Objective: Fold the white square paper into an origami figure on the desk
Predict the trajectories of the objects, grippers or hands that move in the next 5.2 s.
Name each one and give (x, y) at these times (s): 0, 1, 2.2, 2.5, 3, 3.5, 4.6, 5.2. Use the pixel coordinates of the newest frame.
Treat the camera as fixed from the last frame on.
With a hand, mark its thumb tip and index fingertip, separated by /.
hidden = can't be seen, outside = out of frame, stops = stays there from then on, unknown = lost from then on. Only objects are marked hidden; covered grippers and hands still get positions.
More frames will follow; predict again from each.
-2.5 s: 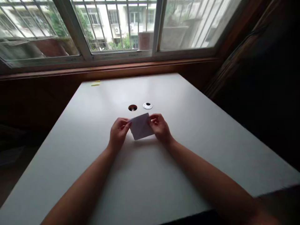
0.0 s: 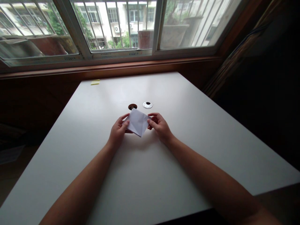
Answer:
white folded paper: (138, 122) (138, 122) (140, 119) (140, 122) (140, 123) (139, 117) (137, 115) (139, 124)
left hand: (130, 121)/(130, 115) (135, 126)/(130, 112) (140, 136)/(136, 115) (139, 134)/(138, 117) (140, 134)/(140, 122) (140, 135)/(140, 125) (134, 124)/(124, 110) (132, 123)/(131, 116)
right hand: (148, 120)/(149, 116) (144, 126)/(144, 113) (148, 120)/(148, 112) (147, 121)/(146, 115) (148, 120)/(145, 118) (149, 120)/(147, 116) stops

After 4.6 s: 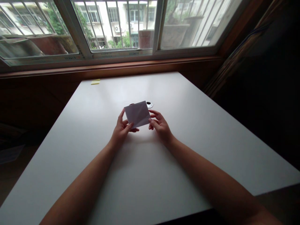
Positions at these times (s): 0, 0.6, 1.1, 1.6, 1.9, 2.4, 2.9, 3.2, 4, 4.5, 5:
white folded paper: (138, 114) (140, 124) (143, 134) (143, 135) (143, 134) (145, 137) (147, 139) (147, 139) (143, 133) (145, 135) (146, 132)
left hand: (134, 124)/(124, 110) (132, 123)/(131, 115) (138, 129)/(135, 123) (135, 126)/(135, 123) (133, 124)/(136, 122) (138, 129)/(138, 124) (137, 130)/(140, 126) (137, 131)/(140, 126) (134, 125)/(134, 122) (136, 126)/(136, 122) (143, 134)/(137, 116)
right hand: (150, 119)/(149, 111) (151, 121)/(150, 112) (143, 128)/(142, 123) (143, 129)/(141, 123) (144, 128)/(140, 121) (143, 127)/(143, 125) (143, 126)/(144, 127) (144, 126)/(145, 127) (145, 125)/(146, 119) (146, 124)/(148, 122) (148, 122)/(150, 120)

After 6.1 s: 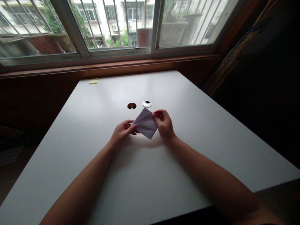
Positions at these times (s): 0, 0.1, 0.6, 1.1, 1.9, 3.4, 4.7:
white folded paper: (145, 123) (145, 123) (144, 127) (146, 135) (143, 122) (138, 122) (135, 123)
left hand: (137, 126)/(137, 122) (136, 125)/(136, 123) (134, 122)/(133, 127) (137, 127)/(135, 131) (138, 126)/(135, 129) (125, 121)/(127, 119) (130, 121)/(124, 113)
right hand: (153, 115)/(155, 113) (153, 116)/(154, 114) (147, 121)/(148, 111) (144, 123)/(146, 125) (152, 115)/(152, 118) (146, 123)/(142, 123) (142, 130)/(140, 129)

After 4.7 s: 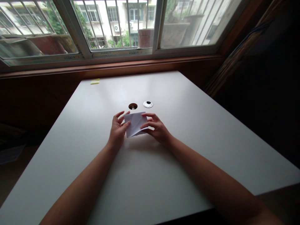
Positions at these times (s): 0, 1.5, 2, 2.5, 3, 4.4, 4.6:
white folded paper: (136, 124) (144, 115) (144, 115) (144, 113) (149, 131) (144, 150) (144, 149)
left hand: (130, 122)/(125, 113) (132, 123)/(127, 117) (132, 123)/(128, 119) (134, 123)/(131, 123) (137, 137)/(137, 138) (123, 169)/(133, 166) (122, 167)/(133, 164)
right hand: (143, 130)/(141, 129) (148, 124)/(145, 124) (147, 126)/(144, 125) (150, 123)/(147, 123) (155, 140)/(151, 141) (146, 150)/(149, 152) (146, 150)/(148, 152)

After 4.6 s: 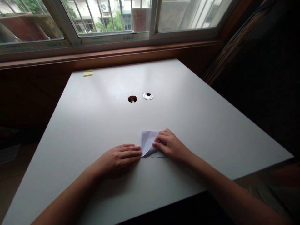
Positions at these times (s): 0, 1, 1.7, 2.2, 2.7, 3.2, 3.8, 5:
left hand: (133, 163)/(143, 160) (132, 163)/(143, 159) (136, 162)/(147, 156) (136, 162)/(146, 156) (136, 162)/(146, 156) (134, 163)/(145, 158) (136, 160)/(148, 155) (137, 160)/(148, 154)

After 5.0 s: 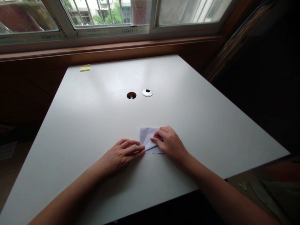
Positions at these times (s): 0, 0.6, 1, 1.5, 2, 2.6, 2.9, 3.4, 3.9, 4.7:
white folded paper: (151, 140) (151, 140) (151, 140) (151, 140) (138, 128) (137, 128) stops
left hand: (136, 158)/(147, 152) (135, 159)/(147, 152) (138, 160)/(150, 154) (139, 162)/(147, 156) (135, 153)/(141, 143) (135, 153)/(141, 141) (135, 153)/(140, 141) (135, 152)/(139, 142) (136, 154)/(137, 144) (137, 155)/(137, 144)
right hand: (152, 138)/(155, 140) (154, 135)/(156, 137) (153, 135)/(155, 136) (153, 133)/(155, 134) (151, 139)/(144, 130) (146, 132)/(140, 123) (143, 122)/(144, 122) (140, 120)/(142, 121) stops

